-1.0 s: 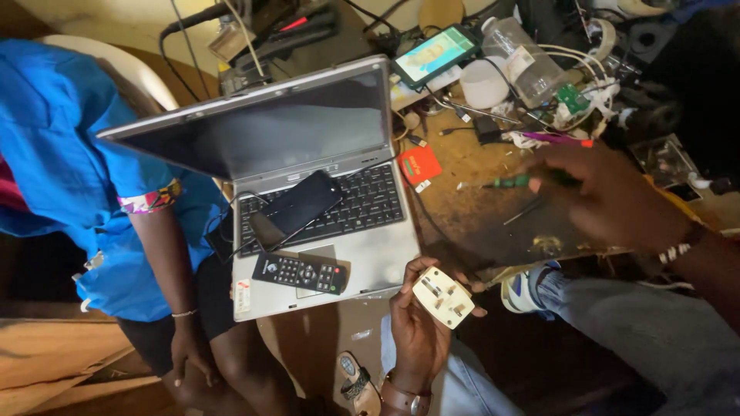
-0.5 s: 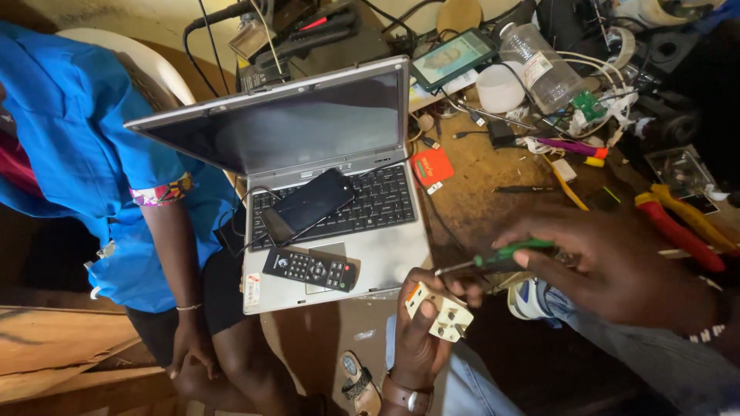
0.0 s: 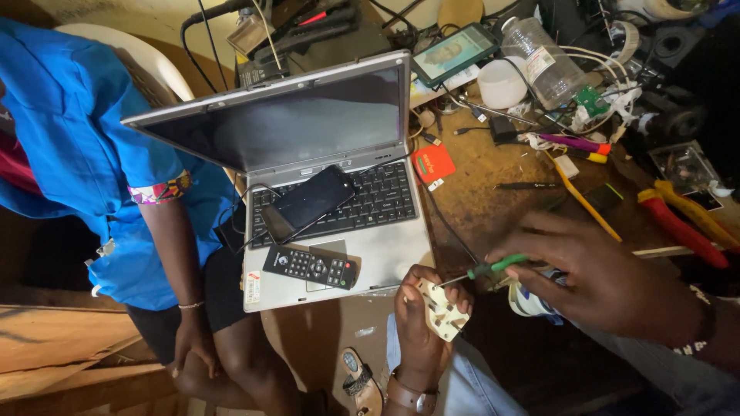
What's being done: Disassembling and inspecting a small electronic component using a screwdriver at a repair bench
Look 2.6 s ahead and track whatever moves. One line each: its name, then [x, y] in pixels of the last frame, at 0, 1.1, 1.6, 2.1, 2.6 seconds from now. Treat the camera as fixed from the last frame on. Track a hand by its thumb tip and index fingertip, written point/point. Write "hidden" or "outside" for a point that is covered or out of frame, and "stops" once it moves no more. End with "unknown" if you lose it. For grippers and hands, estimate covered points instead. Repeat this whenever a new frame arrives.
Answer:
left hand: [407, 287]/[440, 286] [419, 284]/[443, 284] [441, 276]/[452, 284] stops
right hand: [511, 272]/[485, 262] [512, 290]/[479, 272] [510, 327]/[462, 301] [499, 313]/[452, 285] [489, 309]/[464, 293]

